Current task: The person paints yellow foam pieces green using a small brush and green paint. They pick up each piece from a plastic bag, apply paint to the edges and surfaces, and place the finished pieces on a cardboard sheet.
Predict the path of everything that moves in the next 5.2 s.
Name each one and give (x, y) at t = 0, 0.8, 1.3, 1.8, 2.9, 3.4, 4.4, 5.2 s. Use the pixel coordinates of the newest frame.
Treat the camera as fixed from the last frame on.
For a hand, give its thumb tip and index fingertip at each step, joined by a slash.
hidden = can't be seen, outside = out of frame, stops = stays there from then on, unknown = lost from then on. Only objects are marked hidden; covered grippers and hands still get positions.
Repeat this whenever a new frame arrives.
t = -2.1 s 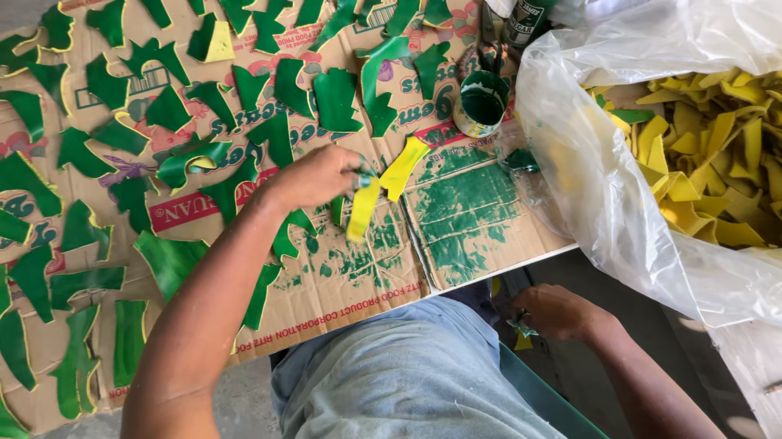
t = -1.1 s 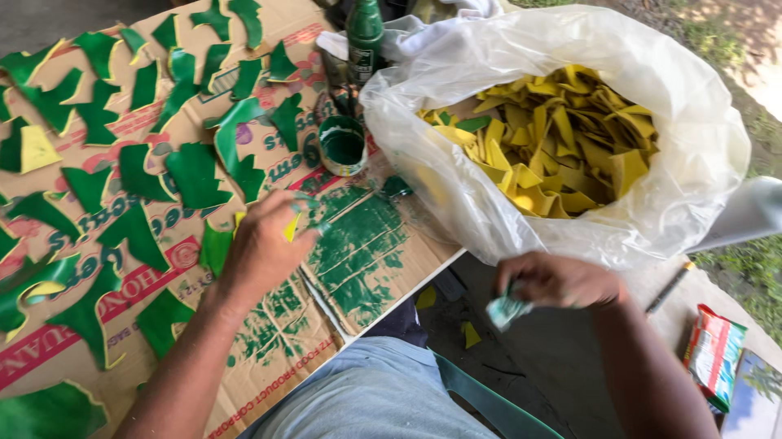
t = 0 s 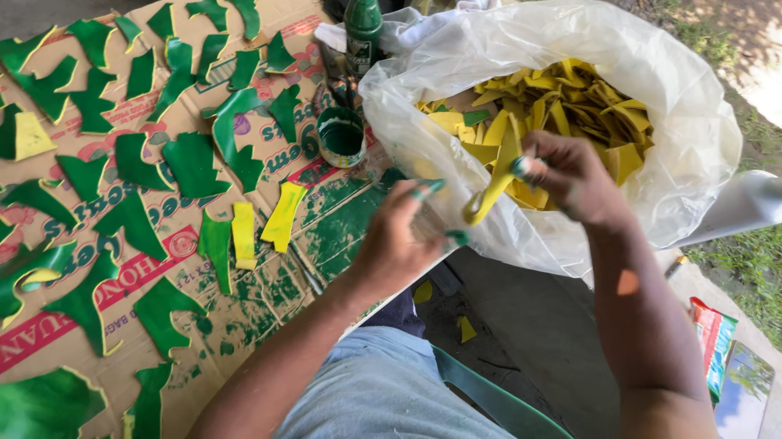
long tapered yellow foam piece: (499, 174) (376, 252) (367, 248) (365, 256) (378, 263) (367, 265) (368, 267) (367, 260)
small green-stained wad of cloth: (523, 167) (412, 254) (364, 265) (410, 222) (383, 279) (361, 261) (347, 250) (373, 273)
left hand: (457, 239)/(434, 196) (356, 262)/(350, 260) (351, 271)/(337, 249) (351, 268)/(337, 245) (355, 247)/(365, 230) (349, 266)/(337, 212) (332, 258)/(346, 231) (355, 273)/(344, 226)
right hand: (519, 166)/(530, 178) (424, 270)/(416, 251) (363, 273)/(357, 263) (418, 222)/(413, 212) (406, 289)/(379, 276) (368, 264)/(363, 255) (361, 250)/(352, 244) (402, 284)/(384, 270)

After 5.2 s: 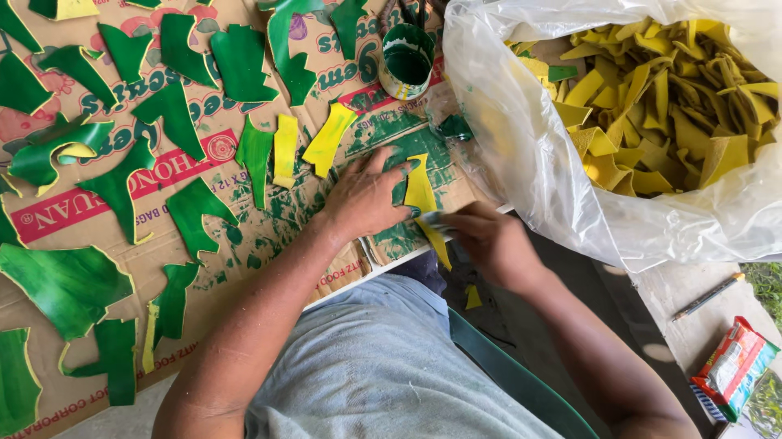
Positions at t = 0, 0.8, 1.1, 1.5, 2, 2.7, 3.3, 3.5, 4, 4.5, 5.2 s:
long tapered yellow foam piece: (423, 205) (423, 211) (422, 207) (421, 211) (422, 214) (433, 227) (544, 304) (510, 217) (472, 239) (423, 225) (328, 263)
small green-stained wad of cloth: (431, 219) (409, 163) (416, 167) (418, 177) (414, 188) (477, 282) (470, 285) (467, 285) (461, 286) (452, 287) (393, 254)
left hand: (408, 215)/(407, 163) (402, 206)/(393, 140) (400, 207)/(400, 152) (399, 209)/(398, 165) (391, 196)/(409, 176) (428, 222)/(418, 207) (558, 320)/(562, 312) (502, 226)/(522, 202) (473, 222)/(480, 207) (411, 189)/(416, 182) (262, 271)/(269, 254)
right hand: (459, 238)/(445, 218) (415, 167)/(418, 161) (422, 173)/(420, 163) (430, 172)/(425, 161) (421, 199)/(413, 191) (486, 285)/(481, 275) (471, 288)/(457, 281) (480, 292)/(464, 281) (463, 240)/(462, 256) (448, 275)/(441, 287) (386, 252)/(391, 264)

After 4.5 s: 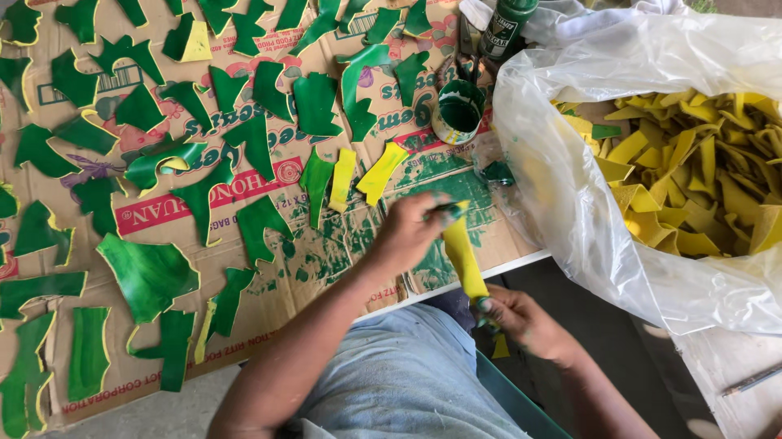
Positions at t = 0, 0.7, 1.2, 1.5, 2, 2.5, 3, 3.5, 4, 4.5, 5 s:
long tapered yellow foam piece: (462, 254) (370, 280) (419, 210) (427, 174) (426, 162) (434, 149) stops
wide flared yellow foam strip: hidden hidden hidden hidden hidden hidden hidden (619, 127) (462, 225) (461, 228) (464, 211)
small green-stained wad of cloth: (485, 317) (430, 278) (474, 267) hidden hidden hidden hidden (504, 272) (467, 240) (473, 191) (450, 246)
left hand: (454, 217)/(459, 211) (311, 278)/(319, 264) (391, 170)/(400, 164) (402, 128)/(407, 122) (418, 113)/(421, 104) (594, 117)/(588, 113) (622, 175)/(621, 178) (586, 179)/(596, 171) (437, 264)/(439, 253) (438, 256)/(436, 251) (440, 254)/(448, 207)
right hand: (482, 304)/(474, 316) (425, 275)/(427, 288) (462, 249)/(461, 237) (484, 257)/(484, 226) (484, 262)/(480, 235) (490, 264)/(482, 243) (491, 281)/(487, 242) (507, 277)/(495, 261) (478, 254)/(470, 231) (476, 196)/(473, 189) (452, 254)/(445, 243)

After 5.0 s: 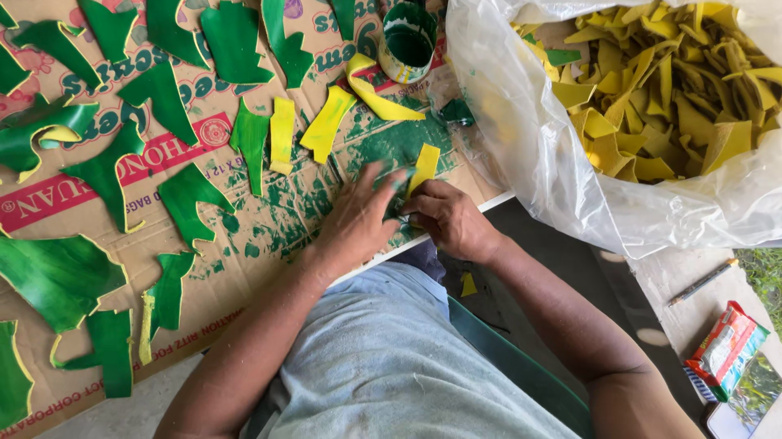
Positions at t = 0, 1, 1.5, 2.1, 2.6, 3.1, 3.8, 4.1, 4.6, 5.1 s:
wide flared yellow foam strip: (422, 177) (429, 193) (425, 191) (421, 197) (425, 193) (430, 185) (424, 188) (419, 200) (425, 189) (435, 209)
small green-stained wad of cloth: (411, 217) (418, 222) (417, 217) (431, 193) (421, 202) (412, 212) (421, 227) (423, 167) (429, 206) (449, 273)
left hand: (401, 227)/(403, 173) (398, 226)/(406, 183) (398, 227)/(403, 170) (396, 223)/(405, 188) (400, 226)/(404, 190) (387, 208)/(406, 195) (396, 228)/(409, 184) (396, 225)/(403, 163) (397, 225)/(401, 184) (437, 210)/(428, 194)
right hand: (413, 225)/(404, 214) (439, 233)/(419, 211) (434, 238)/(416, 221) (432, 196)/(430, 185) (434, 190)/(432, 185) (422, 222)/(415, 212) (433, 232)/(428, 222) (428, 178)/(425, 169) (442, 218)/(435, 207) (454, 278)/(447, 270)

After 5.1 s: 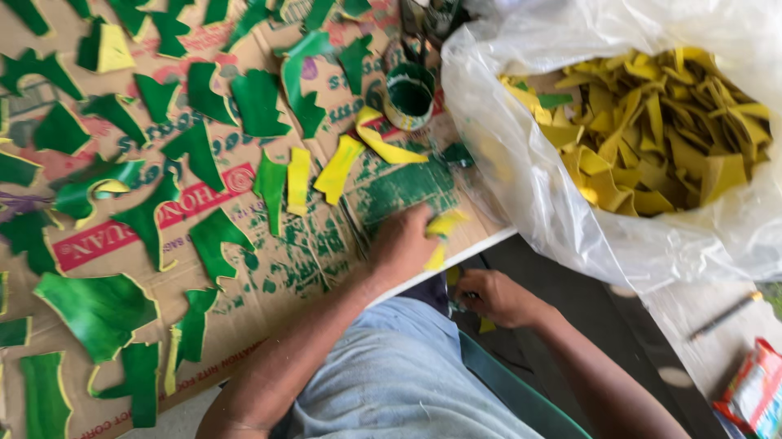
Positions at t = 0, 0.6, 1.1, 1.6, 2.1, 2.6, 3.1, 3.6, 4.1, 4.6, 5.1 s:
wide flared yellow foam strip: (440, 237) (589, 327) (379, 258) (286, 285) (303, 254) (292, 263) (280, 273) (268, 283) stops
triangular yellow foam piece: hidden hidden hidden hidden hidden hidden (607, 108) (599, 110) (435, 230) (417, 231) (417, 230)
small green-stained wad of cloth: (459, 301) (461, 309) (463, 315) (464, 320) (648, 96) (644, 108) (640, 120) (637, 157) (490, 235) (436, 235) (429, 234)
left hand: (445, 240)/(436, 224) (559, 328)/(556, 321) (382, 253)/(387, 239) (280, 269)/(274, 266) (306, 267)/(294, 249) (323, 275)/(315, 256) (335, 271)/(328, 247) (452, 239)/(454, 202) (428, 227)/(418, 191) (398, 243)/(404, 230) (395, 246)/(399, 226)
right hand: (464, 305)/(457, 298) (473, 285)/(482, 282) (471, 320)/(466, 313) (476, 326)/(470, 321) (657, 105)/(643, 96) (593, 146)/(600, 142) (639, 120)/(642, 128) (639, 137)/(626, 151) (484, 230)/(487, 230) (441, 252)/(432, 233) (435, 238)/(428, 229)

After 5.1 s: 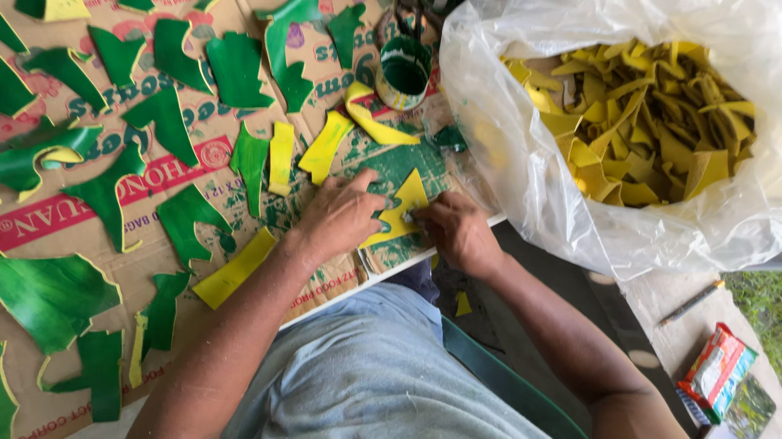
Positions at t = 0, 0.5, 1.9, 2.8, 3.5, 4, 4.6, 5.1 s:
triangular yellow foam piece: (402, 211) (413, 206) (421, 184) (415, 191) (411, 204) (418, 187) (410, 202) (407, 200)
small green-stained wad of cloth: (414, 216) (441, 235) (411, 200) (399, 220) (434, 197) (404, 206) (436, 202) (419, 185)
left hand: (378, 228)/(383, 207) (373, 241)/(389, 205) (404, 184)/(401, 173) (385, 225)/(394, 171) (384, 226)/(393, 179) (385, 224)/(383, 156) (384, 227)/(394, 174) (383, 227)/(395, 172)
right hand: (421, 220)/(414, 210) (459, 240)/(450, 228) (422, 228)/(412, 216) (424, 239)/(410, 225) (445, 206)/(439, 201) (421, 243)/(405, 227) (441, 208)/(435, 201) (423, 222)/(418, 207)

